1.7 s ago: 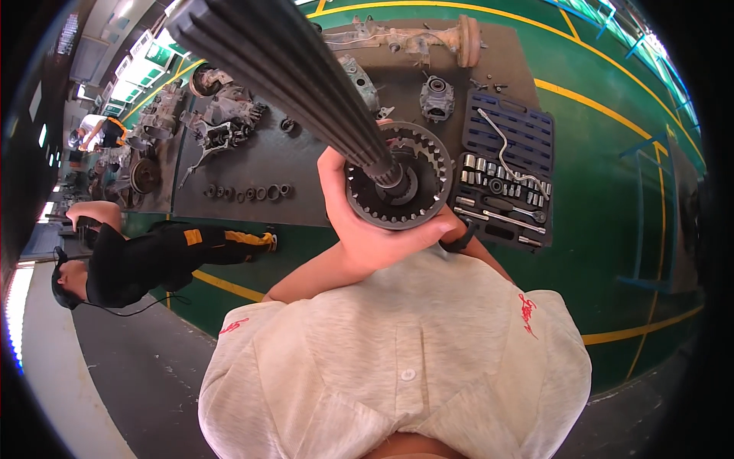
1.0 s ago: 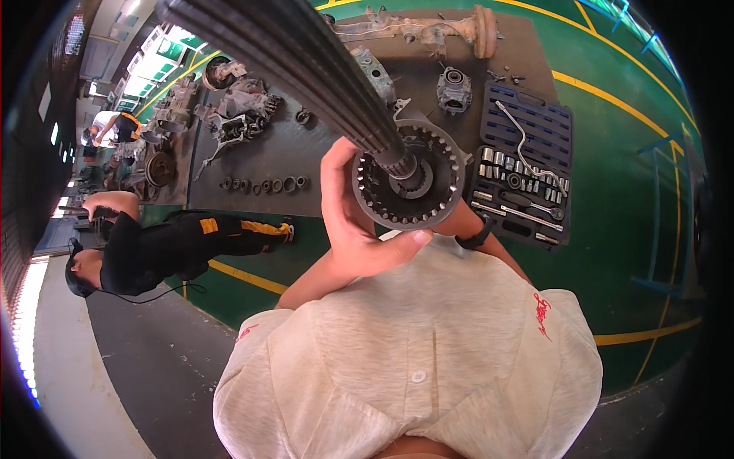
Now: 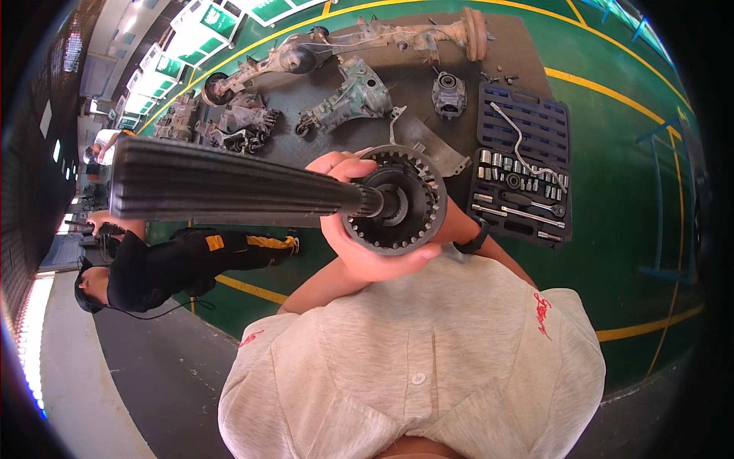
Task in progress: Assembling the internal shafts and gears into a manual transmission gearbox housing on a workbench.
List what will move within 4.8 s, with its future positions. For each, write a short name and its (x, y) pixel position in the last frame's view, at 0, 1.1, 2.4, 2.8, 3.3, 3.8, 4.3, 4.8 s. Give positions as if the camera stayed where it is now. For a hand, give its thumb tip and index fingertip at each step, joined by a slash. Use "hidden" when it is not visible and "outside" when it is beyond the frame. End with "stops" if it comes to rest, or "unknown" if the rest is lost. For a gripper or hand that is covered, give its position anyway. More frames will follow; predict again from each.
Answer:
splined transmission shaft with gears: (384, 203) (405, 186) (457, 150) (448, 186) (463, 219) (470, 208) (479, 212) (476, 215)
toothed synchronizer sleeve ring: (393, 200) (406, 184) (466, 131) (445, 183) (461, 215) (470, 204) (493, 213) (495, 218)
left hand: (440, 255)/(367, 158) (421, 256)/(373, 125) (438, 224)/(436, 161) (457, 224)/(460, 191) (458, 226)/(460, 196) (457, 224)/(455, 198) (455, 216)/(451, 205) (453, 215)/(454, 200)
right hand: (391, 228)/(384, 198) (395, 222)/(388, 162) (414, 211)/(410, 187) (422, 216)/(418, 201) (434, 214)/(430, 204) (428, 207)/(422, 203) (422, 222)/(414, 217) (419, 207)/(414, 188)

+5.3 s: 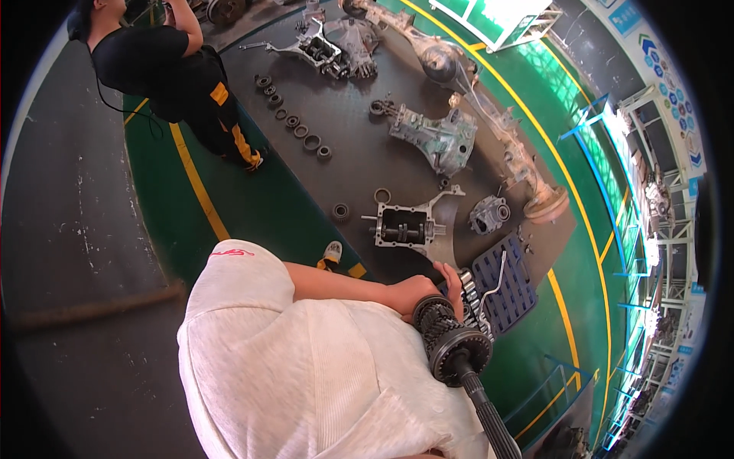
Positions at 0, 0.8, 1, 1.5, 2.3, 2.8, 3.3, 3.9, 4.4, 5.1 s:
splined transmission shaft with gears: (448, 342) (444, 320) (456, 302) (480, 285) (479, 297) (485, 329) (478, 329) (479, 320) (471, 327) (466, 330)
toothed synchronizer sleeve ring: (461, 356) (460, 333) (480, 312) (507, 297) (513, 323) (491, 353) (484, 363) (486, 353) (480, 358) (475, 347)
left hand: (428, 316)/(438, 311) (418, 309)/(421, 296) (431, 302)/(437, 292) (460, 297)/(470, 280) (463, 307)/(478, 288) (451, 324)/(467, 310) (447, 323)/(468, 304) (447, 325)/(476, 292) (439, 329)/(465, 310) (446, 325)/(468, 306)
right hand: (410, 312)/(447, 263) (439, 369)/(484, 286) (457, 356)/(509, 278) (484, 331)/(532, 273) (459, 352)/(573, 277) (437, 390)/(555, 291) (453, 412)/(518, 295) (431, 388)/(533, 296) (443, 402)/(516, 295) (415, 366)/(527, 312)

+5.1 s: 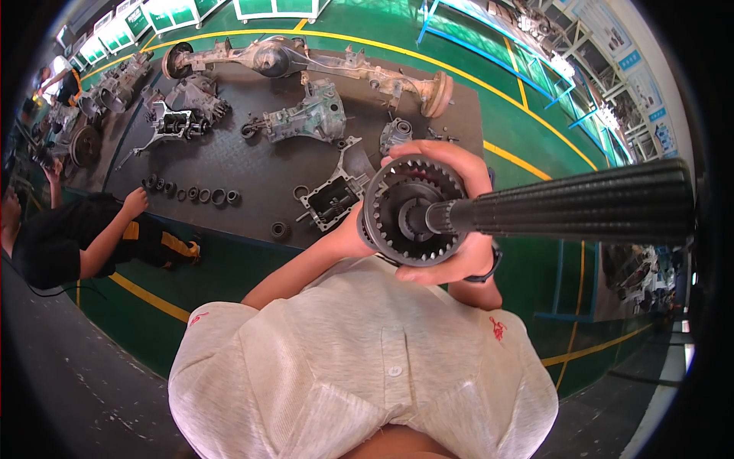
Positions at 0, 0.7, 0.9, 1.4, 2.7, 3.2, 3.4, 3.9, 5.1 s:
splined transmission shaft with gears: (417, 218) (411, 195) (421, 195) (435, 197) (409, 179) (393, 181) (375, 176) (373, 186) (413, 191)
toothed synchronizer sleeve ring: (415, 211) (434, 182) (438, 180) (454, 181) (415, 152) (408, 163) (394, 153) (380, 156) (434, 168)
left hand: (410, 234)/(415, 206) (414, 224)/(414, 202) (412, 223)/(411, 208) (417, 225)/(414, 214) (396, 208)/(393, 187) (396, 208)/(395, 191) (389, 202)/(388, 186) (391, 210)/(390, 192) (402, 219)/(402, 197)
right hand: (391, 275)/(420, 143) (403, 230)/(443, 137) (413, 232)/(450, 137) (420, 235)/(487, 111) (390, 199)/(455, 82) (360, 199)/(431, 125) (356, 187)/(432, 101) (358, 211)/(419, 70) (391, 190)/(453, 123)

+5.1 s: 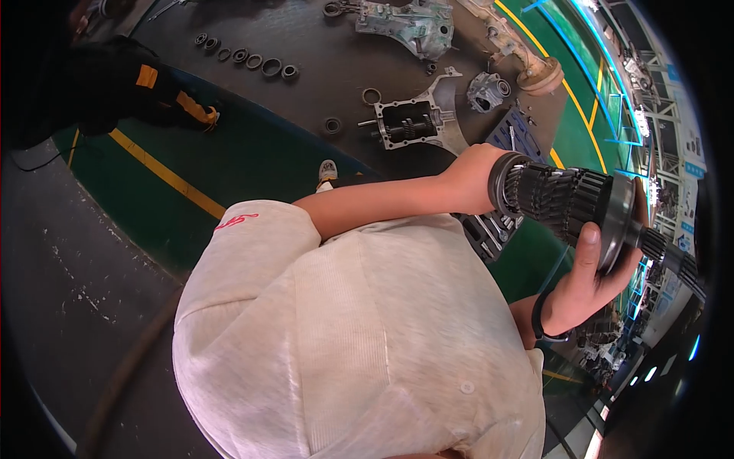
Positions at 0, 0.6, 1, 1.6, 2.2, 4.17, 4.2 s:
splined transmission shaft with gears: (562, 201) (559, 204) (563, 225) (553, 200) (533, 208) (563, 206) (562, 205)
toothed synchronizer sleeve ring: (618, 224) (608, 226) (609, 250) (602, 228) (586, 231) (629, 243) (627, 242)
left hand: (515, 203)/(526, 182) (515, 211)/(519, 191) (514, 220)/(519, 201) (507, 203)/(513, 186) (497, 203)/(501, 181) (511, 206)/(518, 191) (512, 206)/(518, 191)
right hand: (588, 219)/(639, 192) (582, 272)/(655, 192) (568, 306)/(648, 184) (559, 236)/(629, 195) (538, 241)/(613, 196) (631, 311)/(664, 242) (623, 303)/(659, 241)

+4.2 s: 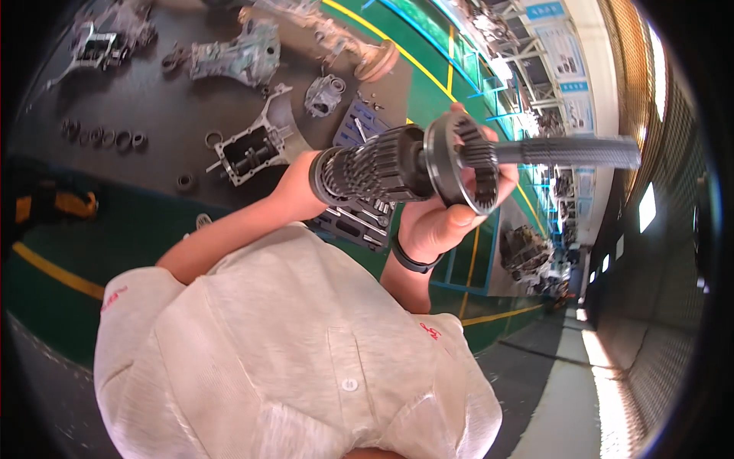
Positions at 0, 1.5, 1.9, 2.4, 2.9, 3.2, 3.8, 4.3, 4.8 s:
splined transmission shaft with gears: (388, 165) (392, 174) (372, 178) (374, 167) (353, 172) (348, 171) (338, 189) (338, 192) (346, 197)
toothed synchronizer sleeve ring: (462, 163) (436, 172) (421, 174) (393, 164) (388, 161) (379, 159) (373, 187) (366, 193) (371, 194)
left hand: (351, 190)/(353, 173) (346, 190)/(352, 169) (342, 200)/(351, 183) (344, 190)/(349, 175) (340, 194)/(343, 180) (334, 192)/(337, 176) (299, 208)/(299, 178) (311, 220)/(301, 181) (326, 229)/(310, 189)
right hand: (476, 222)/(515, 145) (413, 231)/(418, 111) (407, 230)/(405, 107) (368, 225)/(391, 102) (395, 176)/(400, 117) (386, 167)/(382, 116) (391, 168)/(359, 155) (381, 177)/(351, 164) (384, 180)/(356, 167)

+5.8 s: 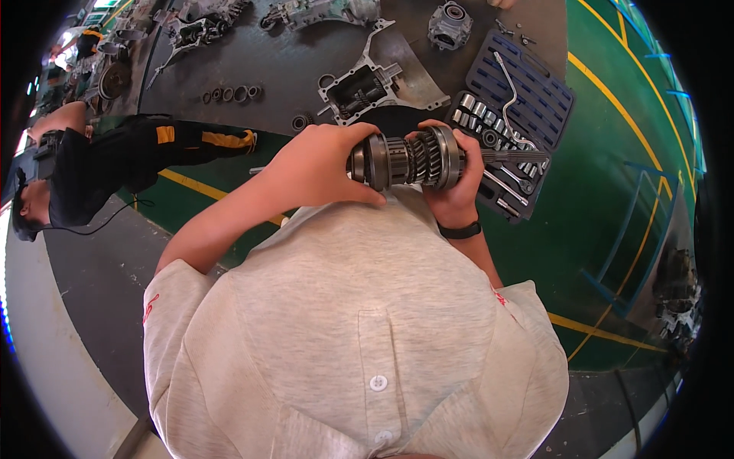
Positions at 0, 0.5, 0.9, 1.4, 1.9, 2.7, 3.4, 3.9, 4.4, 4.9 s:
splined transmission shaft with gears: (408, 160) (412, 169) (415, 164) (413, 165) (407, 166) (414, 157) (356, 161) (270, 151) (259, 143) (317, 144)
toothed synchronizer sleeve ring: (447, 157) (443, 167) (449, 165) (448, 162) (439, 160) (438, 154) (323, 163) (236, 153) (209, 159) (276, 161)
left hand: (376, 196)/(374, 140) (390, 187)/(378, 177) (395, 193)/(380, 143) (371, 200)/(374, 158) (370, 199)/(369, 154) (393, 196)/(391, 142) (378, 187)/(380, 144) (305, 174)/(293, 134) (322, 155)/(299, 112) (345, 140)/(329, 108)
right hand: (461, 131)/(424, 121) (457, 144)/(427, 128) (467, 141)/(429, 124) (460, 138)/(425, 126) (449, 137)/(416, 130) (457, 132)/(437, 115) (312, 163)/(345, 106) (238, 202)/(235, 100) (184, 167)/(198, 93) (278, 178)/(256, 123)

